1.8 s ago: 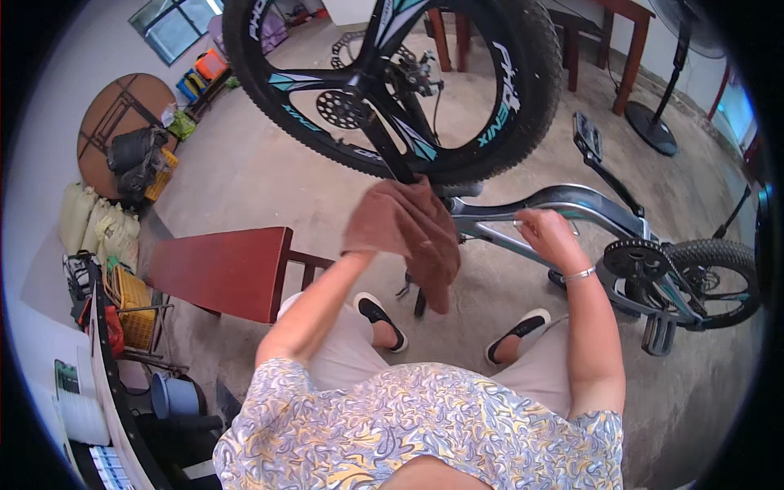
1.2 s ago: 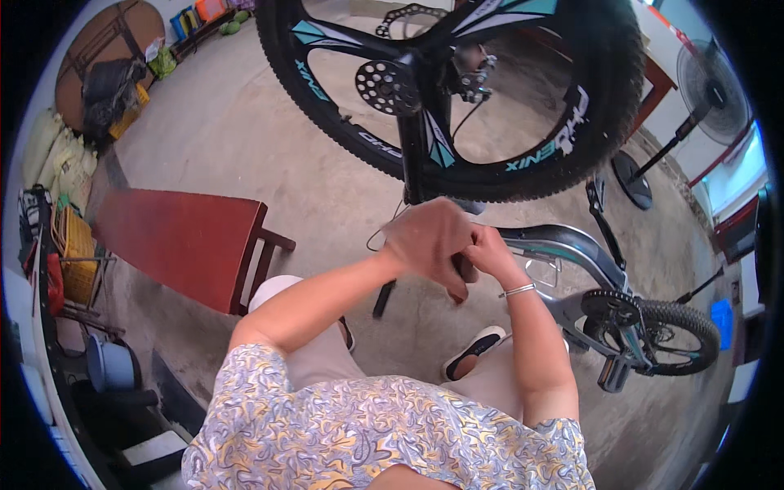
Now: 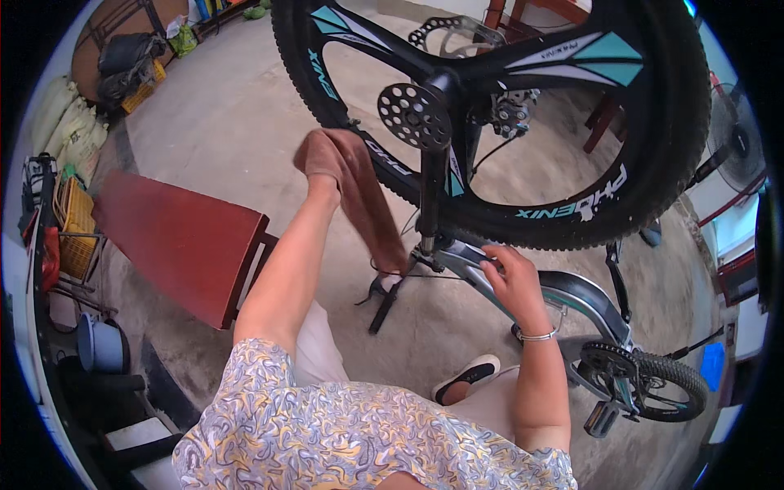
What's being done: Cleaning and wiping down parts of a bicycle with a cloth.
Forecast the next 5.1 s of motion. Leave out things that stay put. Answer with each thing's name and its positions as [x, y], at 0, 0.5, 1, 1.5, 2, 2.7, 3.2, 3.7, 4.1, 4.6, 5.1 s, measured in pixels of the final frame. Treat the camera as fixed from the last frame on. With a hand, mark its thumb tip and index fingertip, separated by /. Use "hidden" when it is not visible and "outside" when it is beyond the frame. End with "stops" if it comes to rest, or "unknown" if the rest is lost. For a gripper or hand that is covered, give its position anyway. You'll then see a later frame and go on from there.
brown cloth: [349, 181] [370, 182] [425, 245] [626, 279] [576, 181] [547, 199] [549, 187] [545, 194] [593, 159] [580, 182] [592, 144]
black three-spoke bicycle front wheel: [456, 88] [456, 88] [456, 88] [456, 88] [473, 86] [464, 89] stops
left hand: [332, 134]/[348, 145] [375, 180]/[373, 171] [421, 206]/[428, 205] [498, 255]/[501, 258] [515, 248]/[514, 232] [511, 253]/[519, 211] [490, 243]/[498, 200] [522, 254]/[525, 201] [509, 244]/[511, 194] [535, 253]/[542, 205] [514, 234]/[523, 200]
right hand: [486, 265]/[488, 252] [484, 257]/[486, 239] [435, 291]/[430, 273] [682, 249]/[679, 228] [648, 188]/[628, 171] [592, 183]/[580, 162] [665, 171]/[650, 149] [658, 151]/[643, 134] [671, 158]/[651, 137] [584, 188]/[571, 181] [714, 133]/[681, 99]

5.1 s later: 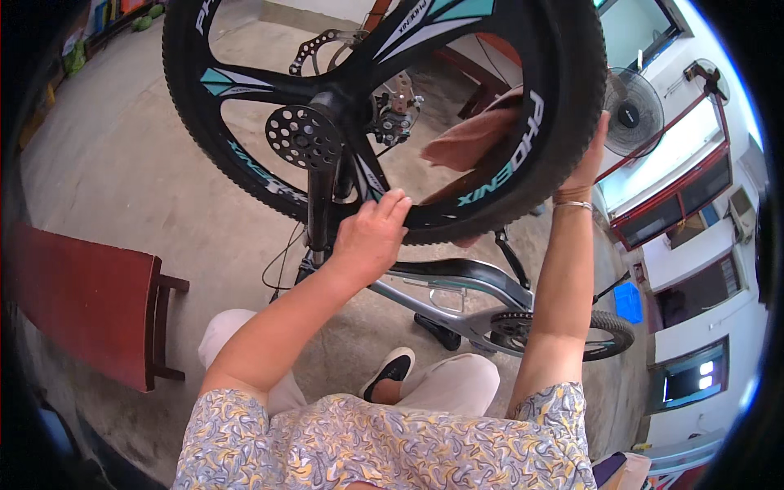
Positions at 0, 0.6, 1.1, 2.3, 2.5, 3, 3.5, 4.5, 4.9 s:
brown cloth: [472, 141] [450, 193] [448, 173] [475, 163] [476, 162] [472, 132] [457, 174] [448, 177] [444, 184]
left hand: [401, 234]/[406, 201] [407, 237]/[393, 178] [402, 227]/[391, 190] [419, 245]/[415, 200] [419, 240]/[406, 185] [406, 228]/[394, 185] [434, 251]/[433, 210] [398, 239]/[393, 203] [402, 235]/[397, 196]
right hand: [601, 119]/[567, 94] [549, 157]/[524, 140] [577, 146]/[550, 123] [521, 157]/[492, 151] [516, 158]/[485, 153] [599, 115]/[554, 92] [514, 159]/[495, 152] [547, 149]/[519, 130] [550, 157]/[522, 139]

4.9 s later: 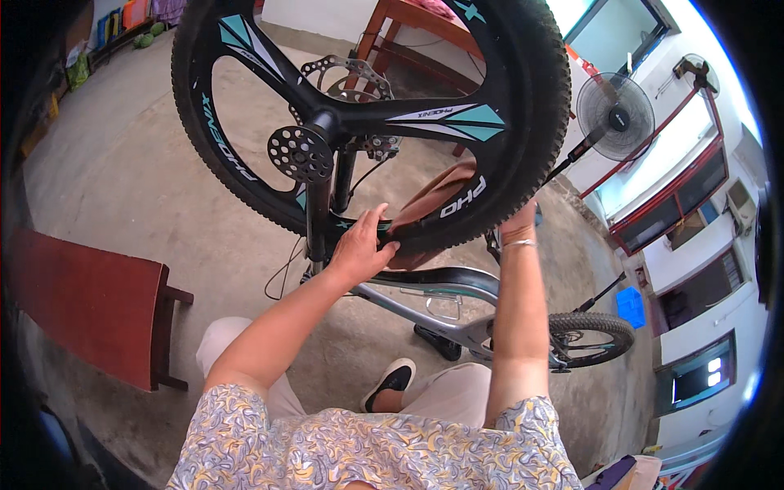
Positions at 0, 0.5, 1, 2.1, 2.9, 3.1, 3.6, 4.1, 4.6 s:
brown cloth: [434, 196] [437, 154] [409, 201] [475, 206] [383, 203] [381, 199] [387, 203] [394, 170] [409, 169]
black three-spoke bicycle front wheel: [336, 120] [340, 118] [339, 119] [343, 116] [346, 115] stops
left hand: [395, 245]/[389, 208] [389, 244]/[385, 210] [398, 249]/[393, 209] [389, 262]/[390, 235] [298, 207]/[292, 186] [274, 186]/[249, 170] [237, 168]/[239, 173] [280, 201]/[283, 207] [249, 174]/[236, 180]
right hand: [533, 165]/[506, 149] [583, 120]/[530, 99] [527, 171]/[504, 151] [471, 164]/[481, 144] [409, 158]/[438, 155] [385, 143]/[410, 149] [411, 161]/[440, 155] [396, 123]/[430, 113] [432, 125]/[446, 116]

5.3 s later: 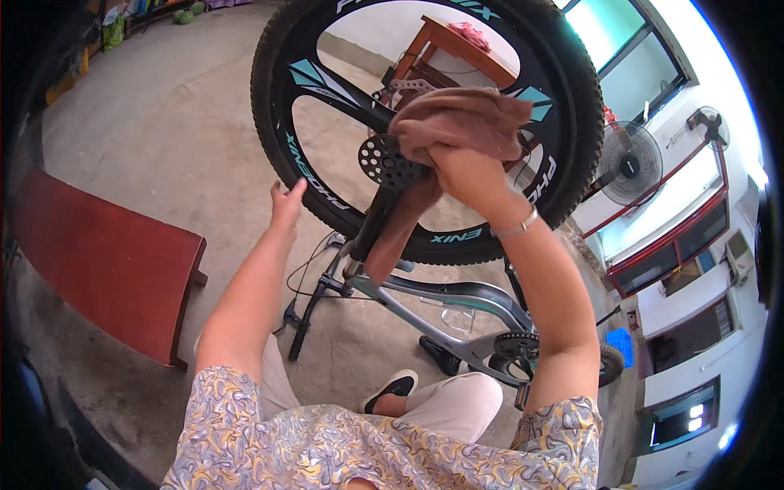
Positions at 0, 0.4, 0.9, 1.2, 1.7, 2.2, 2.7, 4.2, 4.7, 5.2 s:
brown cloth: [447, 135] [443, 242] [410, 237] [414, 224] [426, 229] [418, 202] [458, 234] [432, 245] [395, 207] [462, 207]
black three-spoke bicycle front wheel: [407, 132] [403, 130] [406, 132] [401, 131] [407, 133] [398, 131] [406, 130] [398, 122] [391, 122] [381, 123]
left hand: [304, 179]/[282, 182] [306, 181]/[299, 185] [328, 197]/[325, 205] [300, 174]/[294, 180] [320, 190]/[311, 196] [302, 180]/[298, 188] [302, 170]/[286, 180] [330, 193]/[320, 208] [325, 191]/[320, 199] [344, 208]/[348, 223]
right hand: [431, 155]/[423, 147] [457, 225]/[451, 215] [437, 220]/[450, 220] [418, 186]/[431, 193] [450, 203]/[462, 196] [425, 158]/[430, 153] [487, 205]/[493, 192] [467, 210]/[467, 181] [391, 183]/[397, 161] [485, 181]/[491, 175]

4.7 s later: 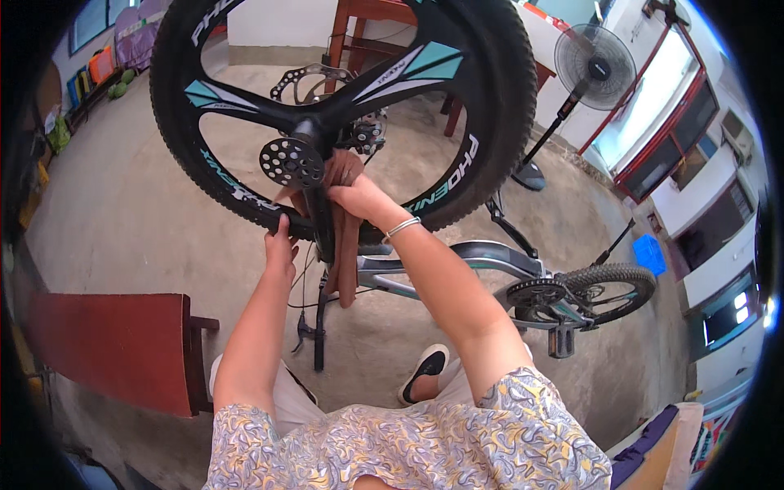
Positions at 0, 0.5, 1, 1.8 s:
brown cloth: [343, 208] [397, 190] [378, 191] [370, 196]
left hand: [284, 213]/[286, 221] [308, 221]/[317, 233] stops
right hand: [330, 188]/[330, 164] [410, 155]/[415, 145] [381, 147]/[379, 132] [375, 178]/[368, 156]

